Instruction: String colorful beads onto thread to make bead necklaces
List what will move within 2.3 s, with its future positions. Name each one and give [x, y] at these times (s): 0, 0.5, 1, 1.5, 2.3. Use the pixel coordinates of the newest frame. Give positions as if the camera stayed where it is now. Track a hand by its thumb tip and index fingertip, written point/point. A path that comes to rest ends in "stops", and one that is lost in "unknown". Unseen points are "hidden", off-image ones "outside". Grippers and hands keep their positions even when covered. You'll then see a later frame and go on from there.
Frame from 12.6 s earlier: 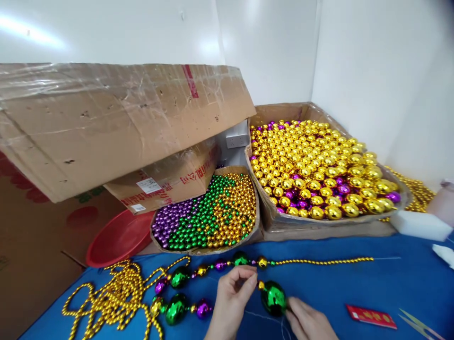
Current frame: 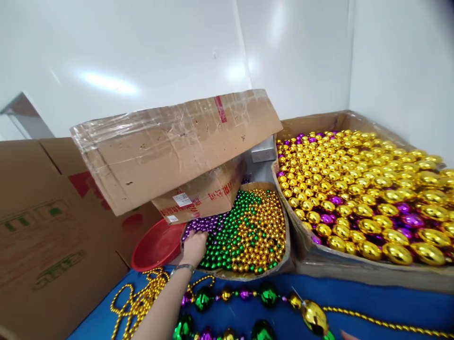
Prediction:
large gold bead: hidden hidden hidden [308, 338] outside
small purple bead: hidden [252, 279] [268, 301] [302, 330] hidden
left hand: [211, 234]/[209, 231] [250, 279]/[252, 272] [267, 300]/[267, 290] [303, 325]/[300, 322] [344, 319]/[332, 285]

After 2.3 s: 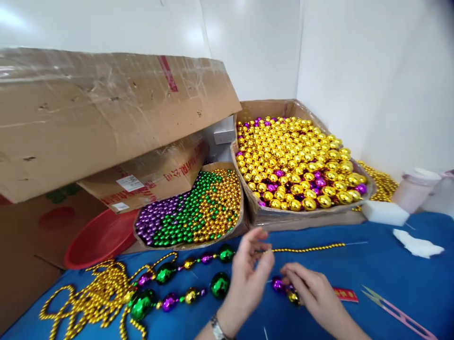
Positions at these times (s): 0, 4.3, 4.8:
large purple bead: [279, 284] hidden [245, 309]
large gold bead: [294, 296] hidden [262, 302]
left hand: [270, 254]/[266, 235] [219, 217]/[218, 215] [227, 241]/[230, 239]

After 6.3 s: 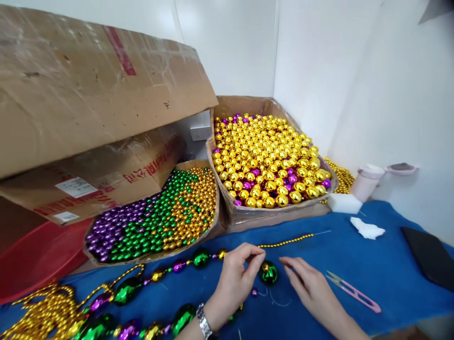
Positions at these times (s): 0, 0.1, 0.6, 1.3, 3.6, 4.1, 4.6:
long beading needle: [270, 259] [271, 259] [279, 240] [324, 224] hidden hidden hidden
large green bead: [268, 273] [270, 275] [278, 280] [252, 280] [251, 287] stops
small gold bead: hidden hidden hidden [281, 264] [270, 290] stops
large purple bead: hidden hidden hidden hidden [231, 233] [235, 244] [256, 257]
left hand: [263, 257]/[268, 259] [266, 253]/[272, 256] [284, 293]/[280, 259] [252, 296]/[256, 264] [228, 232]/[227, 222] [240, 247]/[228, 230] [246, 257]/[236, 235]
right hand: [287, 271]/[277, 263] [283, 269]/[272, 259] [281, 264]/[274, 258] [310, 242]/[306, 236] unknown

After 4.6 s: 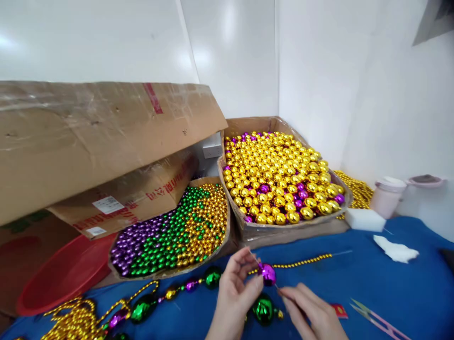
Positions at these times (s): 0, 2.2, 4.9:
long beading needle: hidden [305, 242] [270, 286]
large purple bead: [267, 275] [308, 267] [280, 302]
left hand: [257, 274]/[247, 250] [187, 334]/[190, 311] [146, 248]/[148, 244]

